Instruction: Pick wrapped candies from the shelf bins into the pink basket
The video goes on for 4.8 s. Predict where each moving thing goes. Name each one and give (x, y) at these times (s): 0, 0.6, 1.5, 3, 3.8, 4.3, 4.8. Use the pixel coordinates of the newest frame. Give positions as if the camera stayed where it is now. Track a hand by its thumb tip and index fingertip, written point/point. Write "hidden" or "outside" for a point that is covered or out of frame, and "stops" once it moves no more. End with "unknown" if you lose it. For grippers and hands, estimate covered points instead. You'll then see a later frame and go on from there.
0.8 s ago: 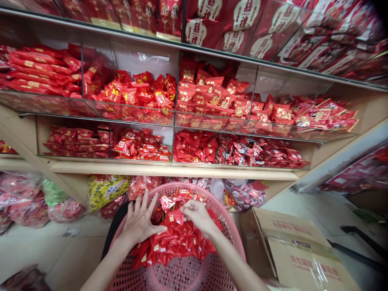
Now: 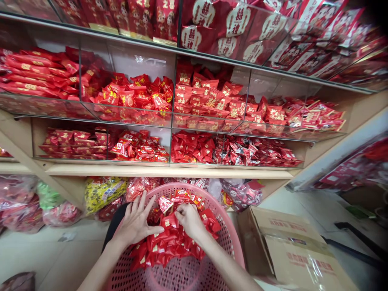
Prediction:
pink plastic basket: (175, 249) (175, 249) (171, 245) (178, 239) (186, 223) (188, 201) (185, 205)
left hand: (161, 228)/(155, 197) (154, 213)/(155, 197) (174, 230)/(177, 214) (144, 205)/(142, 194) (171, 183)/(169, 180) (159, 188)/(162, 182) (164, 185)/(164, 180)
right hand: (178, 213)/(177, 218) (178, 214)/(174, 217) (211, 195)/(210, 196) (226, 205)/(225, 202) (236, 210)/(235, 208) unknown

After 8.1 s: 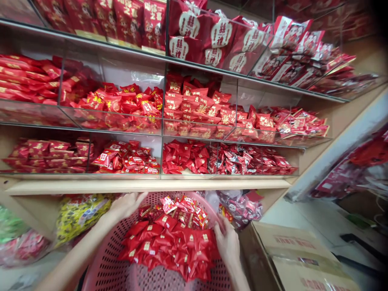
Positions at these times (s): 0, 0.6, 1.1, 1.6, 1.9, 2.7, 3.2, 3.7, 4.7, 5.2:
pink plastic basket: (161, 255) (164, 256) (168, 249) (165, 253) (166, 259) (164, 260) (168, 248) (168, 241) stops
red candy packet with small gold label: hidden hidden (174, 163) (179, 160) (166, 183) (140, 223) (143, 219) stops
right hand: (218, 222)/(218, 215) (196, 183)/(195, 176) (170, 169)/(172, 163) (182, 158)/(176, 161) (170, 181)/(164, 184) (139, 213)/(144, 217) (188, 151)/(190, 147) (186, 152)/(193, 149) (178, 169)/(181, 166) (179, 171)/(178, 166)

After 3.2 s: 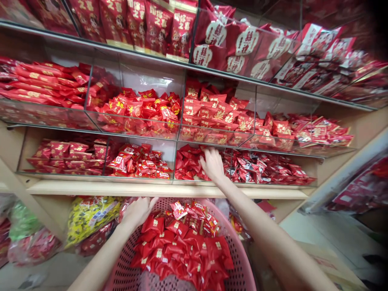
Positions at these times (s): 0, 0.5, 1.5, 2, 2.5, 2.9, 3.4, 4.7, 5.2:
pink plastic basket: (180, 257) (179, 249) (180, 250) (180, 248) (181, 247) (181, 248) (180, 241) (182, 252) (184, 261)
red candy packet with yellow print: hidden hidden hidden hidden (195, 164) (191, 164) (166, 134) hidden hidden
right hand: (202, 156)/(203, 152) (199, 156)/(205, 154) (190, 173)/(193, 171) (192, 175)/(190, 171) (192, 164)/(192, 166) (195, 161)/(197, 163) (181, 132)/(188, 136) (193, 170)/(197, 162) (202, 168)/(211, 166)

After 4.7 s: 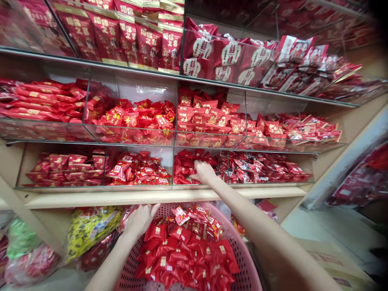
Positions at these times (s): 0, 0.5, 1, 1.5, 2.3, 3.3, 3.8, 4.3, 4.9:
pink plastic basket: (185, 259) (187, 268) (183, 273) (183, 275) (184, 276) (191, 246) (190, 247) (190, 255) (188, 262)
plain red candy packet: (194, 171) (199, 176) (175, 229) (175, 233) hidden hidden hidden hidden hidden
red candy packet with black-and-white picture: hidden hidden hidden hidden hidden hidden hidden (257, 175) (278, 174)
left hand: (159, 205)/(152, 215) (159, 206)/(152, 213) (159, 206)/(151, 216) (159, 206)/(151, 215) (161, 206)/(152, 213) (209, 215)/(204, 201) (203, 211)/(193, 202) stops
right hand: (192, 175)/(195, 167) (200, 172)/(209, 170) (173, 233)/(180, 224) (173, 248)/(173, 224) (226, 221)/(227, 214) (239, 224)/(237, 217) (241, 217)/(239, 212) (254, 175)/(256, 176) (277, 169)/(279, 173)

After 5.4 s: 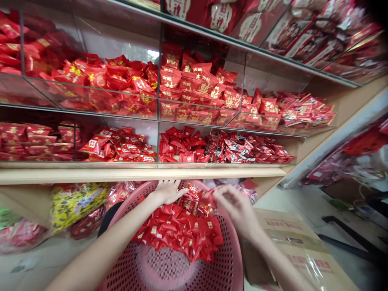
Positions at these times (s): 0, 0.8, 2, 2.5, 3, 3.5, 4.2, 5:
pink plastic basket: (171, 244) (170, 257) (171, 236) (171, 236) (171, 236) (168, 245) (169, 246) (170, 239)
red candy packet with black-and-white picture: (209, 197) (130, 265) stops
red candy packet with black-and-white picture: hidden hidden hidden hidden (255, 155) (189, 246) (156, 270) (153, 264)
right hand: (215, 196)/(216, 201) (160, 278)/(161, 266) unknown

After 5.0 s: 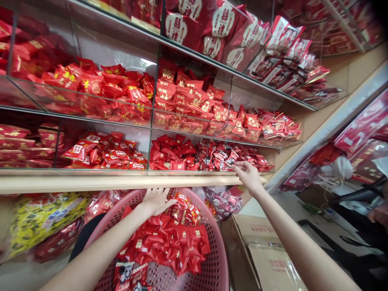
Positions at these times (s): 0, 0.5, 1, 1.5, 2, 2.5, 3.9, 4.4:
pink plastic basket: (158, 252) (158, 255) (158, 255) (158, 255) (159, 255) (158, 255) (156, 267) (156, 258)
red candy packet with black-and-white picture: hidden (221, 159) (222, 160) (221, 159) (221, 159) (221, 168) (119, 277) (119, 278)
right hand: (230, 165)/(233, 165) (214, 166)/(224, 155) (217, 167)/(224, 158) (217, 165)/(223, 156) (215, 166)/(222, 153) (222, 172)/(222, 163) outside/(124, 269) (179, 215)/(176, 207)

